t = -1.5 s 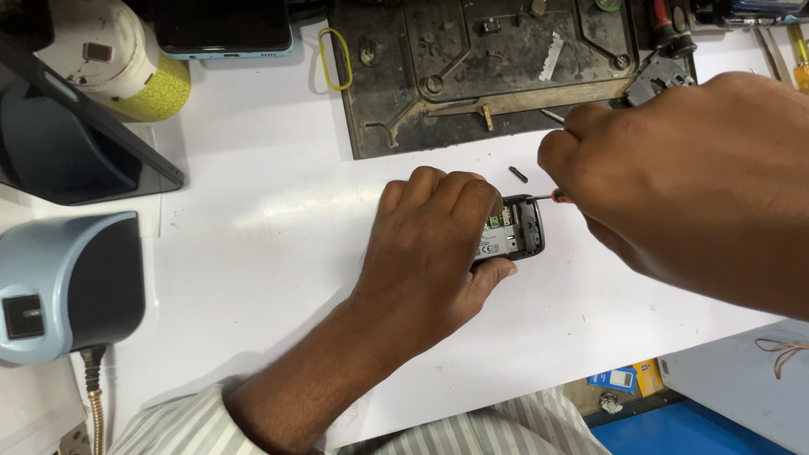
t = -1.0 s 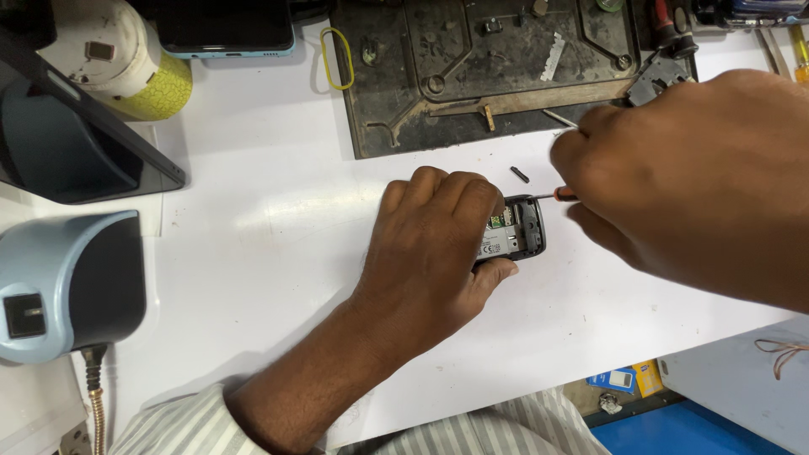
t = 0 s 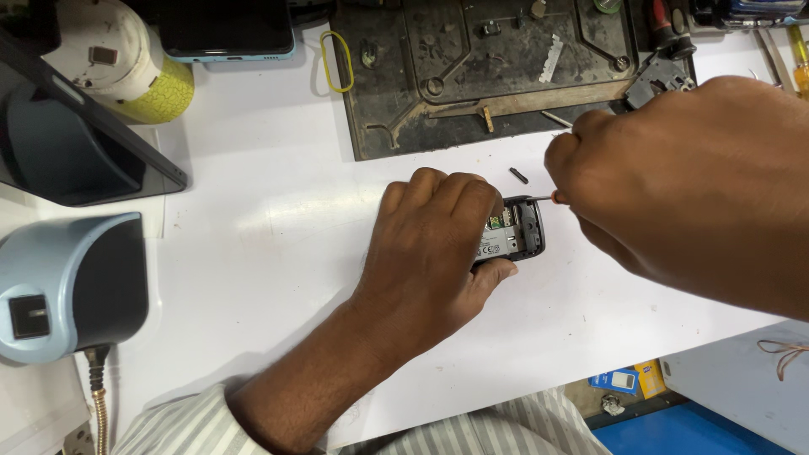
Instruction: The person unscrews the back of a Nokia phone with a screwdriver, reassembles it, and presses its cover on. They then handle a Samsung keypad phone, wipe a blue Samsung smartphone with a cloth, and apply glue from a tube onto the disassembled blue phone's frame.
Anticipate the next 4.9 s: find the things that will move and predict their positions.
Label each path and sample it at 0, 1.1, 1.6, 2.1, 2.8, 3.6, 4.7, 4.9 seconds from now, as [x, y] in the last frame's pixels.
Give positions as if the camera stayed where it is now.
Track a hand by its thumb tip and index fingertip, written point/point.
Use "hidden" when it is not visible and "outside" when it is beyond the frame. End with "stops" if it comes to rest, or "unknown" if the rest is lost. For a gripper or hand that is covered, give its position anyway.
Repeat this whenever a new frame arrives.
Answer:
black Nokia phone: [493, 231] [488, 241] [488, 244] [489, 244] [498, 250] [532, 310] outside outside
orange and black screwdriver: [559, 197] [554, 207] [556, 208] [558, 209] [567, 219] [651, 297] hidden hidden
left hand: [511, 280]/[495, 215] [505, 287]/[491, 223] [506, 291]/[489, 225] [508, 290]/[492, 226] [517, 297]/[502, 233] [539, 345]/[520, 289] outside unknown
right hand: [596, 198]/[620, 172] [584, 220]/[640, 217] [587, 215]/[627, 203] [588, 206]/[596, 175] [597, 218]/[604, 189] [635, 286]/[643, 271] outside outside

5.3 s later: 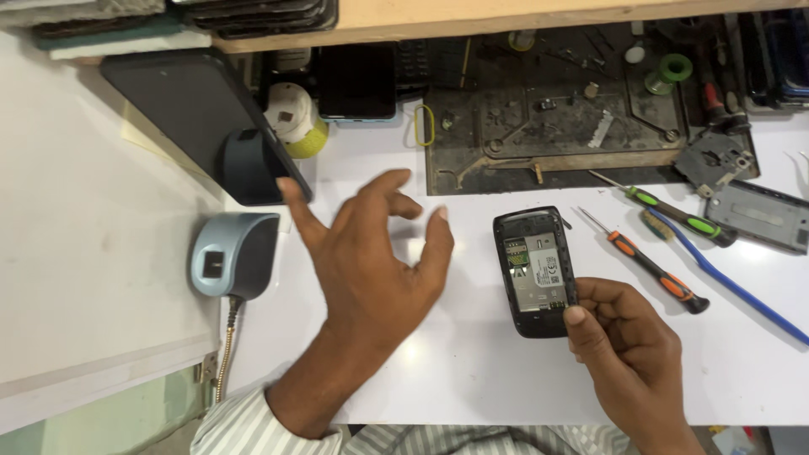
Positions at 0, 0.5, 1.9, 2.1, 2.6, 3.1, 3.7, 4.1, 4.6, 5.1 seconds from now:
black Nokia phone: [536, 272] [549, 258] [546, 205] [539, 204] [541, 198] [521, 221] [515, 236] [549, 237] [593, 226] [629, 234]
black Nokia back cover: [760, 215] [760, 215] [760, 215] [760, 215] [754, 196] [721, 204] [627, 264] [610, 276] [665, 245] [696, 236]
left hand: [440, 216]/[403, 180] [405, 160]/[389, 146] [553, 213]/[559, 187] [540, 200]/[550, 191] [507, 178]/[562, 198] [490, 203]/[543, 214] [489, 212]/[541, 232] [537, 223]/[567, 226] [585, 218]/[605, 209] [627, 254]/[635, 212]
right hand: [574, 310]/[571, 290] [590, 293]/[584, 277] [644, 250]/[635, 230] [710, 220]/[726, 188] [752, 226]/[769, 172] [684, 255]/[697, 207] [592, 298]/[617, 272] [605, 285]/[592, 262] [709, 242]/[648, 233] [691, 273]/[696, 227]

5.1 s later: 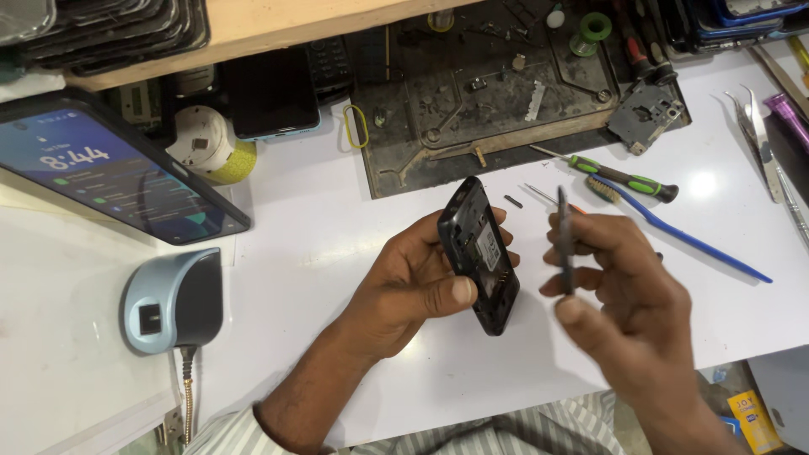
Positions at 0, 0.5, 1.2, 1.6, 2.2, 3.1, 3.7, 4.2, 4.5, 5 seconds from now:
black Nokia phone: [479, 255] [474, 241] [472, 223] [496, 214] [499, 210] [499, 249] [496, 336] [493, 308] [496, 265] [487, 233]
black Nokia back cover: [564, 241] [491, 244] [486, 221] [536, 204] [517, 200] [503, 259] [498, 351] [493, 319] [500, 274] [488, 240]
left hand: [469, 292]/[492, 218] [478, 293]/[495, 212] [476, 276]/[493, 200] [496, 255]/[512, 181] [504, 251]/[523, 197] [476, 241]/[492, 231] [480, 323]/[485, 326] [478, 296]/[485, 288] [472, 264]/[481, 249] [494, 263]/[486, 253]
right hand: [560, 299]/[567, 227] [481, 305]/[513, 211] [484, 288]/[510, 200] [526, 262]/[555, 181] [510, 254]/[538, 176] [524, 201]/[510, 211] [530, 291]/[500, 287] [527, 260]/[501, 264] [531, 258]/[506, 255] [518, 228]/[500, 236]

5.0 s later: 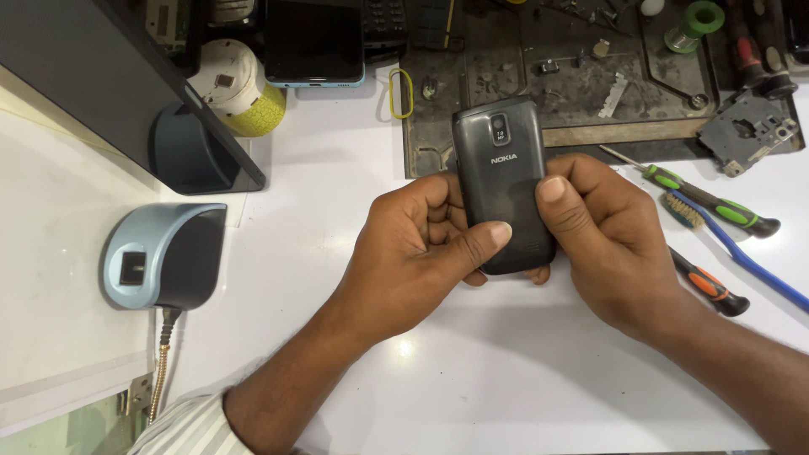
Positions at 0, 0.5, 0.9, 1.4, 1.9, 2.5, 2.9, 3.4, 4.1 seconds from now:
black Nokia phone: [503, 187] [492, 183] [499, 194] [516, 150] [504, 160] [494, 177] [493, 177] [509, 193] [492, 186]
black Nokia back cover: [504, 190] [492, 186] [493, 200] [513, 153] [504, 161] [498, 189] hidden hidden hidden
left hand: [506, 227]/[497, 217] [479, 207]/[450, 125] [476, 176]/[480, 146] [460, 123]/[471, 97] [466, 158]/[459, 110] [483, 171]/[465, 139] [477, 167]/[474, 167] [463, 168]/[475, 150] [449, 166]/[463, 171]
right hand: [552, 185]/[521, 202] [510, 234]/[514, 198] [505, 225]/[517, 195] [528, 181]/[532, 151] [512, 220]/[518, 173] [570, 185]/[517, 162] [547, 181]/[499, 172] [575, 152]/[530, 166] [549, 161]/[525, 159]

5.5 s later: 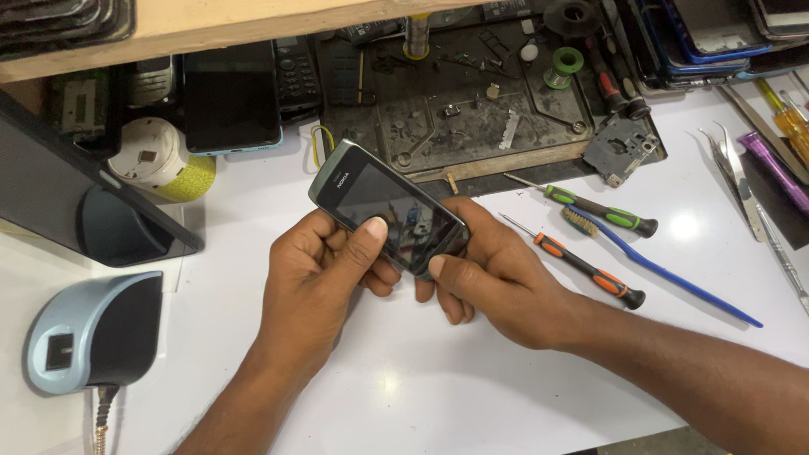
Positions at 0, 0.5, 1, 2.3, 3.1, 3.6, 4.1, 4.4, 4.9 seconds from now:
black Nokia phone: [389, 210] [402, 200] [397, 193] [392, 194] [393, 197] [387, 199] [384, 199] [387, 204] [394, 200]
left hand: [373, 224]/[386, 234] [389, 217]/[394, 224] [382, 207]/[388, 207] [383, 210]/[383, 212] [381, 217]/[381, 216] [376, 216]/[379, 216] [360, 204]/[370, 221] [366, 210]/[373, 224] [377, 222]/[383, 212]
right hand: [442, 263]/[419, 229] [462, 240]/[438, 228] [470, 253]/[434, 237] [468, 219]/[431, 236] [437, 260]/[422, 234] [451, 236]/[423, 244] [459, 245]/[419, 252] [451, 250]/[413, 245] [453, 249]/[419, 241]

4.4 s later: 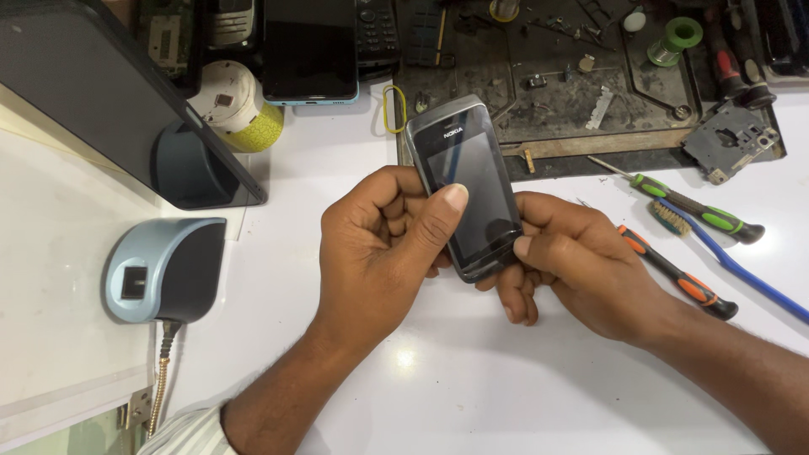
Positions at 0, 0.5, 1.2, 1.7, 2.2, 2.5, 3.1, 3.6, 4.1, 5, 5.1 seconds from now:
black Nokia phone: [465, 188] [471, 184] [473, 175] [473, 176] [466, 174] [464, 217] [467, 183] [455, 188] [487, 263] [509, 260] [506, 258]
black Nokia back cover: hidden hidden hidden hidden hidden [472, 217] [475, 183] [457, 192] [486, 269] [506, 273] [503, 271]
left hand: [451, 194]/[452, 209] [459, 208]/[462, 197] [477, 252]/[472, 189] [465, 254]/[466, 190] [465, 208]/[468, 186] [488, 257]/[474, 195] [465, 232]/[480, 157] [411, 150]/[429, 114] [468, 229]/[492, 182] [507, 217]/[517, 198] [505, 212]/[515, 198]
right hand: [525, 245]/[481, 235] [526, 244]/[486, 231] [521, 235]/[486, 226] [521, 240]/[488, 230] [519, 247]/[498, 212] [481, 306]/[485, 243] [524, 248]/[529, 181] [498, 254]/[495, 193] [514, 302]/[508, 279] [509, 307]/[526, 293] [512, 307]/[532, 290]

